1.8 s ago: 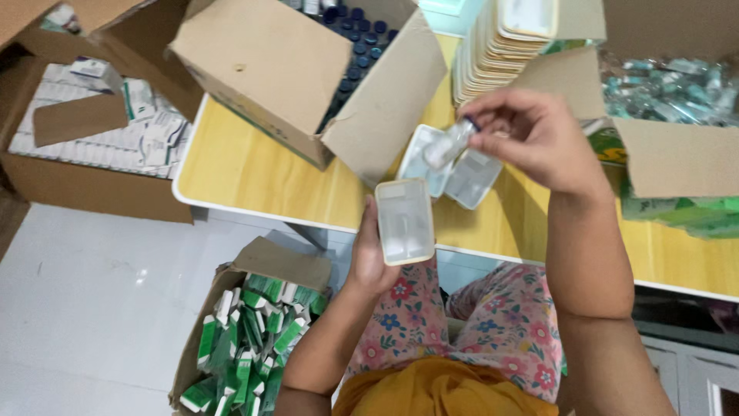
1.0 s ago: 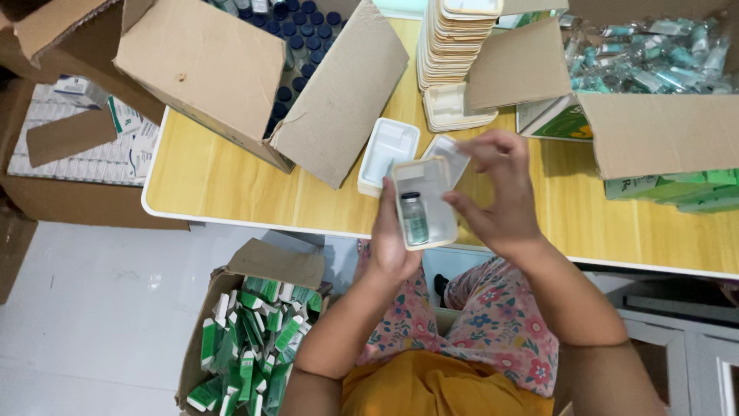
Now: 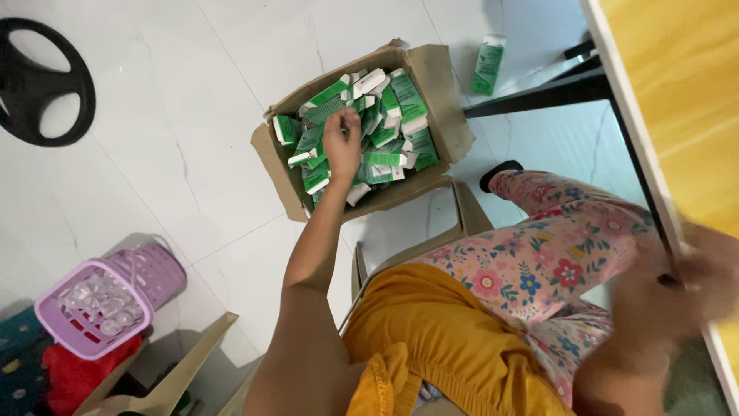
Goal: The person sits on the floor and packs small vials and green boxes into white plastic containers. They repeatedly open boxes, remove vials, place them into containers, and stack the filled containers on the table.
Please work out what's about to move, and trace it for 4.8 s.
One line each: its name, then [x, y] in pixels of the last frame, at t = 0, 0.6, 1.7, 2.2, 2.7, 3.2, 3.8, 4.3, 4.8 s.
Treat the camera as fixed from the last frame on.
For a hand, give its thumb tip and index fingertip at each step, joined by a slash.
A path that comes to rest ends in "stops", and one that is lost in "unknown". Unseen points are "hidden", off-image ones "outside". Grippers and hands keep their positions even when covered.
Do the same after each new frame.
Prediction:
left hand: [359, 118]/[359, 114] [395, 162]/[400, 153] outside outside outside outside outside outside outside
right hand: [593, 215]/[614, 212] [423, 172]/[425, 160] outside outside outside outside outside outside outside

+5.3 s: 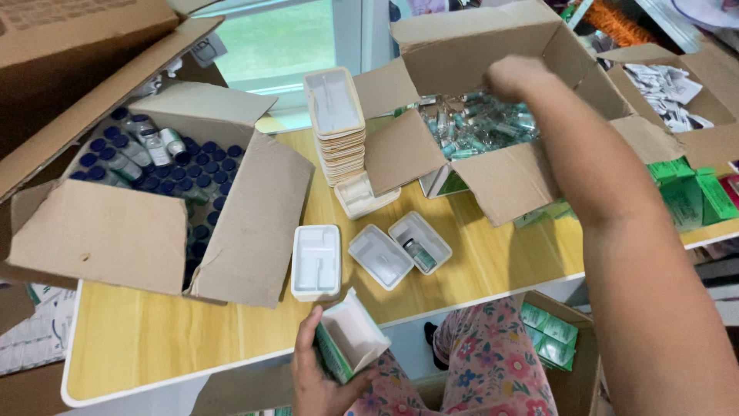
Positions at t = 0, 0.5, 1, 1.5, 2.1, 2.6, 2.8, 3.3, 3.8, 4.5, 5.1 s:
green and white medicine box: [350, 339] [361, 329] [374, 328] [374, 333] [371, 336] [373, 330] [386, 321] [402, 321] [507, 299] [472, 307] [375, 315]
teal-labelled glass ampoule: hidden hidden hidden [464, 167] [430, 235] [433, 239] [425, 234] [437, 237] stops
folded paper leaflet: hidden hidden hidden hidden hidden hidden hidden hidden hidden [656, 103] [483, 272]
left hand: [375, 370]/[314, 308] [385, 364]/[330, 297] [397, 362]/[341, 301] [400, 366]/[339, 305] [400, 371]/[341, 306] [397, 365]/[346, 304] [406, 348]/[362, 301] [419, 345]/[387, 303] [515, 323]/[495, 271] [482, 334]/[456, 279] [406, 341]/[349, 301]
right hand: [503, 89]/[497, 85] [549, 100]/[548, 83] [543, 98]/[559, 71] [469, 178]/[477, 155] [434, 245]/[439, 237] [432, 250]/[435, 234] [425, 265]/[425, 249] [555, 224]/[563, 219] [686, 116]/[684, 108] [667, 94]/[667, 88] [499, 263]/[493, 247]

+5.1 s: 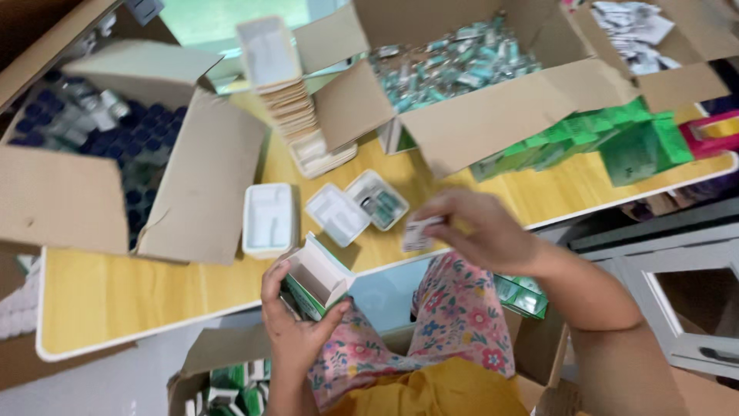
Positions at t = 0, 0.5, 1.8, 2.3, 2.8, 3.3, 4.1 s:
white plastic tray: [376, 200] [376, 200] [385, 200] [413, 201] [390, 227] [391, 237] [392, 236]
blue-capped glass vial: [376, 211] [376, 211] [384, 213] [400, 210] [398, 220] [384, 239] hidden
green and white medicine box: [314, 278] [289, 297] [333, 266] [338, 260] [342, 269] [350, 271] [393, 236]
folded paper leaflet: [420, 232] [384, 199] [391, 203] [418, 204] [386, 238] [393, 244] hidden
left hand: [348, 303]/[286, 265] [325, 317]/[260, 282] [345, 283]/[370, 272] [353, 275]/[381, 263] [364, 283]/[395, 270] [375, 279]/[393, 258] [420, 250]/[369, 226]
right hand: [437, 223]/[430, 206] [391, 190]/[378, 176] [378, 206]/[377, 174] [403, 191]/[410, 171] [388, 218]/[405, 198] [378, 247]/[397, 223] [414, 246]/[405, 222]

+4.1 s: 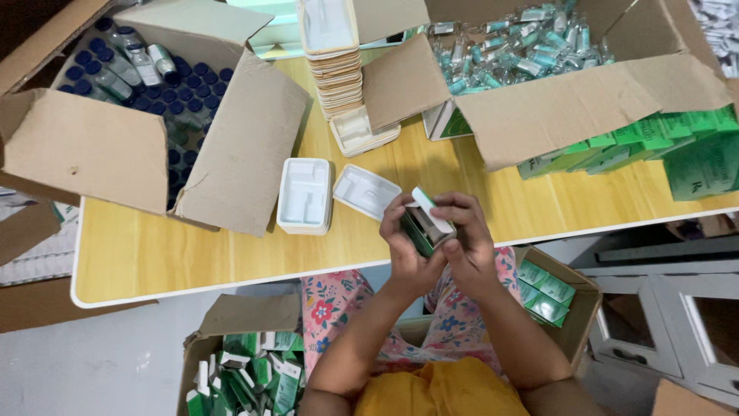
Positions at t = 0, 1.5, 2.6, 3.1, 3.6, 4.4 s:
green and white medicine box: [425, 224] [427, 225] [433, 226] [522, 217] [679, 155] [682, 162]
left hand: [450, 240]/[400, 211] [448, 238]/[402, 218] [465, 254]/[408, 215] [494, 265]/[454, 217] [528, 260]/[508, 211] [334, 237]/[303, 221]
right hand: [447, 237]/[439, 211] [434, 228]/[437, 224] [444, 260]/[438, 233] [533, 240]/[549, 222] [660, 178]/[715, 154] [400, 224]/[395, 209]

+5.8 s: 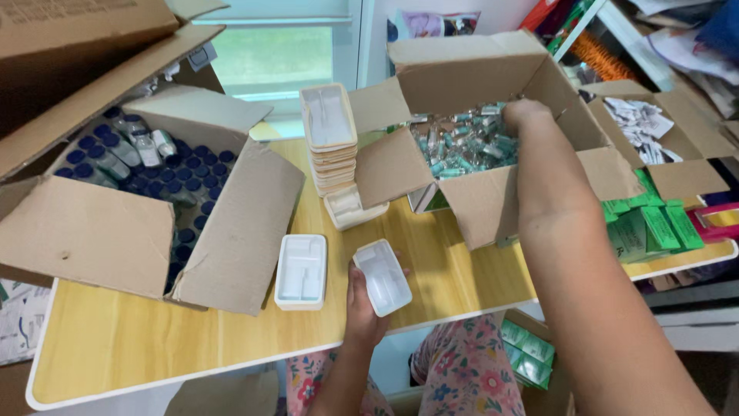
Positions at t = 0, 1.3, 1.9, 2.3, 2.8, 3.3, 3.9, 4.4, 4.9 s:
white plastic tray: [382, 277] [381, 275] [386, 270] [398, 266] [390, 270] [390, 270] [415, 262] [407, 264] [407, 264]
teal-labelled glass ampoule: hidden [388, 266] [395, 273] [409, 268] [401, 272] [401, 272] [423, 265] hidden hidden
left hand: [352, 270]/[376, 249] [354, 267]/[371, 251] [356, 265]/[369, 249] [360, 270]/[359, 246] [349, 273]/[350, 251] [347, 268]/[350, 247] [399, 265]/[393, 245] [203, 279]/[170, 267] [247, 315]/[184, 312]
right hand: [511, 131]/[505, 121] [379, 281]/[380, 241] [398, 282]/[405, 247] [417, 278]/[420, 252] [667, 115]/[671, 111] [642, 104]/[639, 93] [462, 283]/[463, 272] [382, 295]/[379, 284] [180, 237]/[169, 232]

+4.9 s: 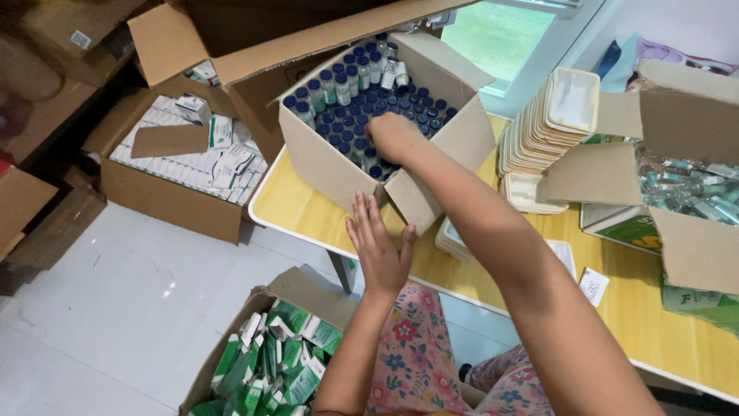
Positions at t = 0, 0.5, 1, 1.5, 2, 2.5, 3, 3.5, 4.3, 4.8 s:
folded paper leaflet: [593, 285] hidden hidden hidden [605, 278] [561, 260] stops
blue-capped glass vial: hidden [413, 120] [547, 250] [551, 272] [549, 262] stops
green and white medicine box: hidden hidden hidden hidden hidden hidden hidden [303, 301] [419, 296] [495, 275]
left hand: [413, 225]/[370, 197] [450, 243]/[417, 209] [555, 301]/[528, 228] [564, 300]/[542, 220] [563, 295]/[546, 223] [434, 300]/[428, 276] [286, 304]/[280, 296] [315, 307]/[308, 298] [441, 333]/[386, 288] [515, 302]/[509, 251]
right hand: [376, 143]/[370, 135] [424, 124]/[426, 113] [570, 244]/[560, 231] [567, 264]/[565, 250] [614, 266]/[616, 264] [475, 270]/[480, 263] [321, 309]/[318, 296] [315, 321]/[295, 291] [461, 293]/[431, 272] [527, 288]/[537, 272]

